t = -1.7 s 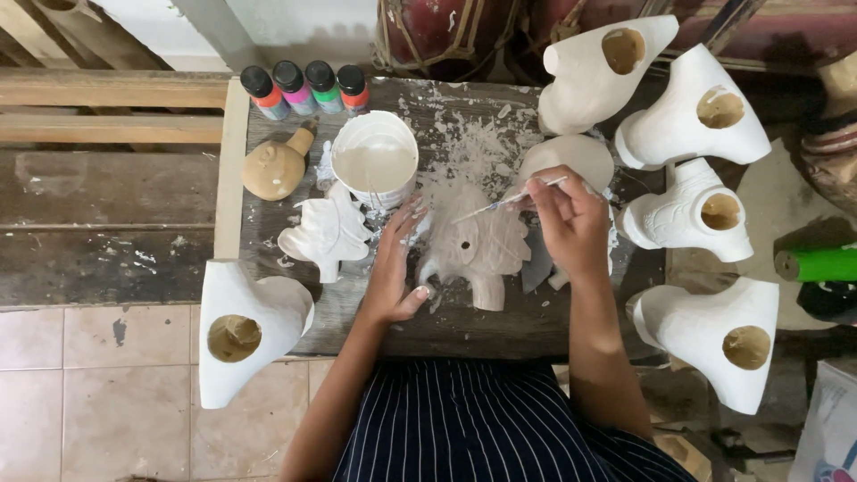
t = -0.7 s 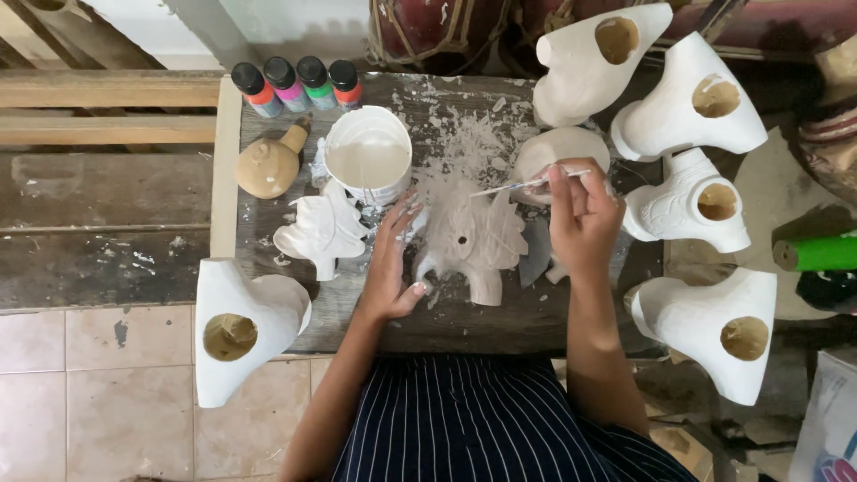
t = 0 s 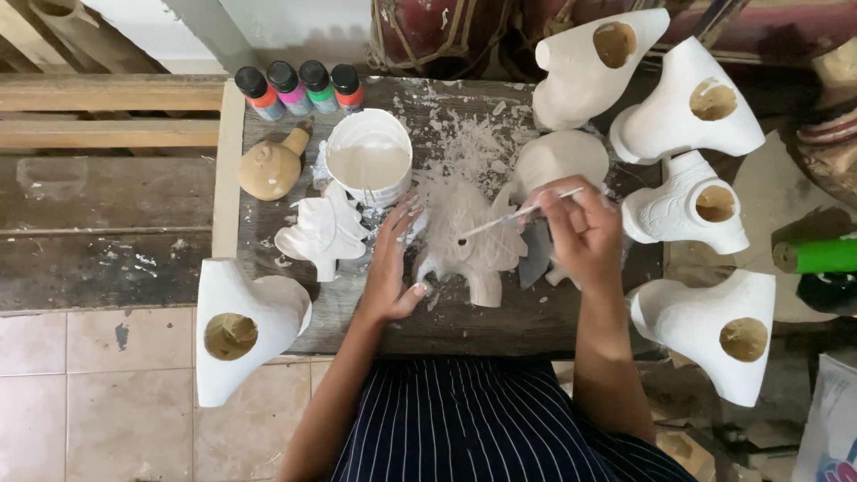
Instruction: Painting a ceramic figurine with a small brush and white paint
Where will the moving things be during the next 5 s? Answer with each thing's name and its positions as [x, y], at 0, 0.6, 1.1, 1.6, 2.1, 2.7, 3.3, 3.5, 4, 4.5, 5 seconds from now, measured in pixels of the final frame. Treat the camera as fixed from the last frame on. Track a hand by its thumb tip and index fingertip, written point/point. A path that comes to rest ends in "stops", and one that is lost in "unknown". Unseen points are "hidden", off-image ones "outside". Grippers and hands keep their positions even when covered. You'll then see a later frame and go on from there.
small paintbrush: [520, 213] [523, 216] [537, 215] [550, 208] [534, 229] [543, 216] [540, 218] [539, 222] [525, 232] [515, 227] [514, 205]
right hand: [543, 197]/[537, 208] [550, 197]/[540, 206] [567, 194]/[557, 208] [588, 197]/[577, 207] [557, 213]/[549, 225] [572, 204]/[563, 214] [574, 205]/[563, 216] [573, 205]/[564, 217] [548, 215]/[542, 229] [533, 204]/[527, 216] [525, 190]/[515, 205]

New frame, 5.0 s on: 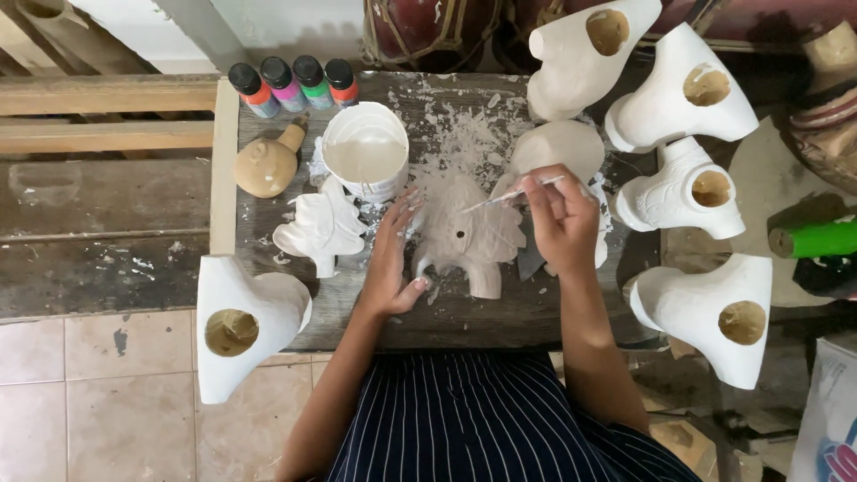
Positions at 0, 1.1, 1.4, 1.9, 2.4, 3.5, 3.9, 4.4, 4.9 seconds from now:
small paintbrush: [513, 194] [514, 173] [513, 177] [516, 166] [528, 161] [548, 200] [549, 206] [547, 205] [551, 230]
right hand: [523, 179]/[514, 194] [533, 161]/[521, 172] [519, 165]/[513, 181] [532, 156]/[520, 169] [557, 155]/[546, 163] [590, 183]/[583, 190] [594, 190]/[586, 198] [587, 192]/[580, 199] [581, 204]/[575, 216]

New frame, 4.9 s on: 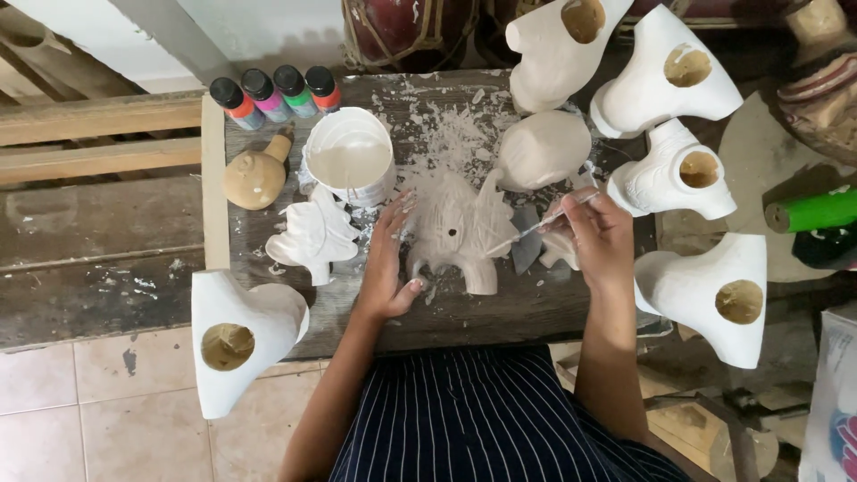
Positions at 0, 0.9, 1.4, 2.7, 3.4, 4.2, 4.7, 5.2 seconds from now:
small paintbrush: [542, 224] [559, 201] [550, 220] [545, 196] [539, 201] [521, 216] [529, 180] [529, 192]
right hand: [570, 195]/[565, 208] [599, 185]/[589, 193] [584, 190]/[580, 201] [583, 179]/[572, 192] [575, 185]/[563, 195] [543, 192]/[544, 203] [567, 161]/[560, 170] [557, 167]/[552, 176]

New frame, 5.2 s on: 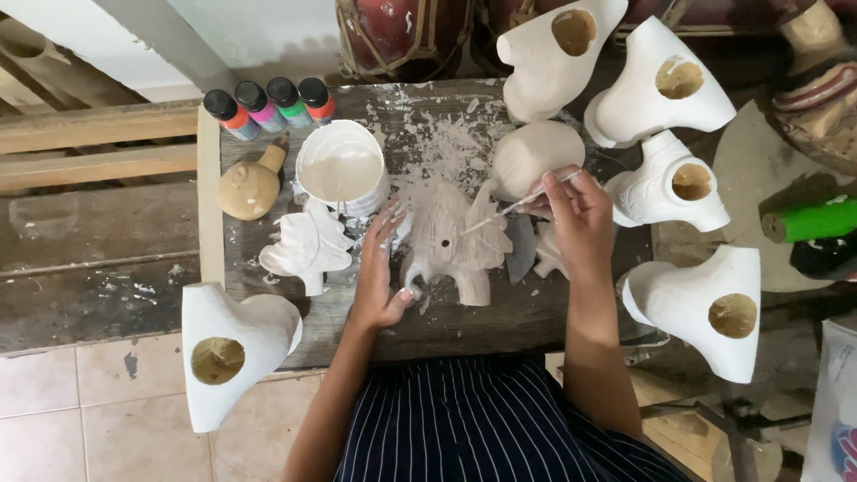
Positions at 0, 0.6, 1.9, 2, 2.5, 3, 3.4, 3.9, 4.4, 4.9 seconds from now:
small paintbrush: [521, 202] [526, 199] [528, 235] [544, 211] [537, 226] [553, 195] [556, 193] [534, 231] [554, 211] [543, 246]
right hand: [549, 177]/[544, 186] [561, 179]/[554, 188] [547, 212]/[544, 225] [580, 198]/[569, 206] [565, 206]/[559, 212] [592, 185]/[581, 192] [594, 183]/[584, 189] [561, 208]/[556, 217] [593, 197]/[584, 203] [574, 223]/[566, 230]

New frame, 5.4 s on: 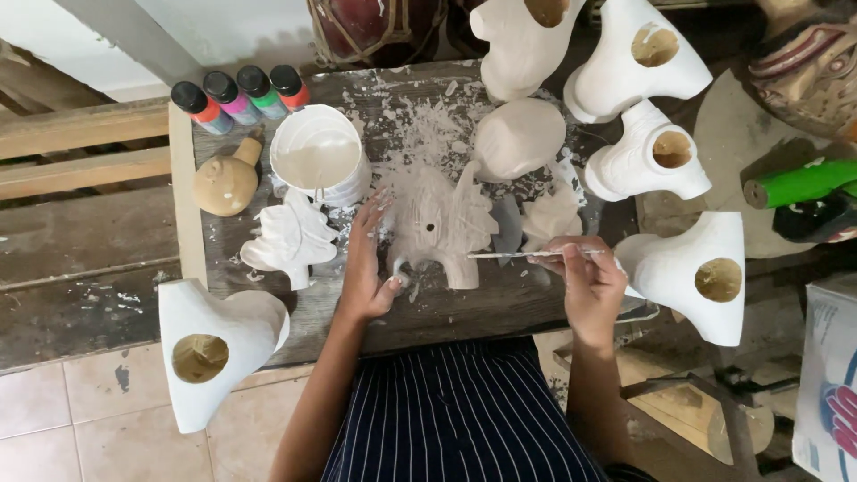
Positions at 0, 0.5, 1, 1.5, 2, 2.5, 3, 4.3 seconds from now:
small paintbrush: [538, 254] [528, 263] [537, 248] [536, 247] [517, 261] [520, 273] [525, 278] [508, 254]
right hand: [576, 244]/[564, 252] [544, 246]/[539, 258] [571, 230]/[556, 242] [575, 232]/[561, 242] [544, 255]/[533, 260] [548, 275]/[540, 276] [547, 267]/[538, 275] [530, 244]/[518, 253]

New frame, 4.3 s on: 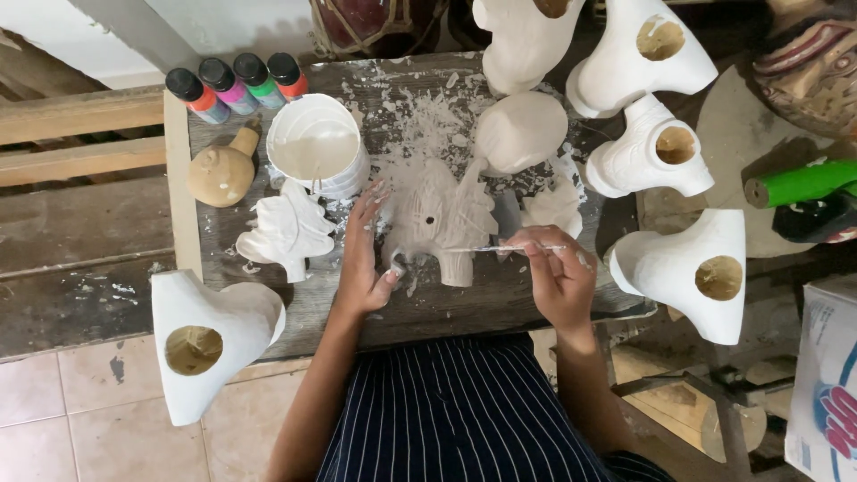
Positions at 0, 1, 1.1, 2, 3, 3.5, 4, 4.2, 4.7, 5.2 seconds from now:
small paintbrush: [506, 249] [524, 264] [529, 248] [525, 254] [515, 269] [504, 269] [496, 246] [487, 203] [471, 192] [466, 190]
right hand: [528, 239]/[516, 249] [547, 245]/[538, 257] [560, 239]/[549, 248] [554, 247]/[542, 254] [536, 268]/[527, 269] [521, 267]/[512, 268] [523, 244]/[511, 247] [517, 202]/[506, 204] [490, 181]/[483, 194] [483, 173]/[478, 188]

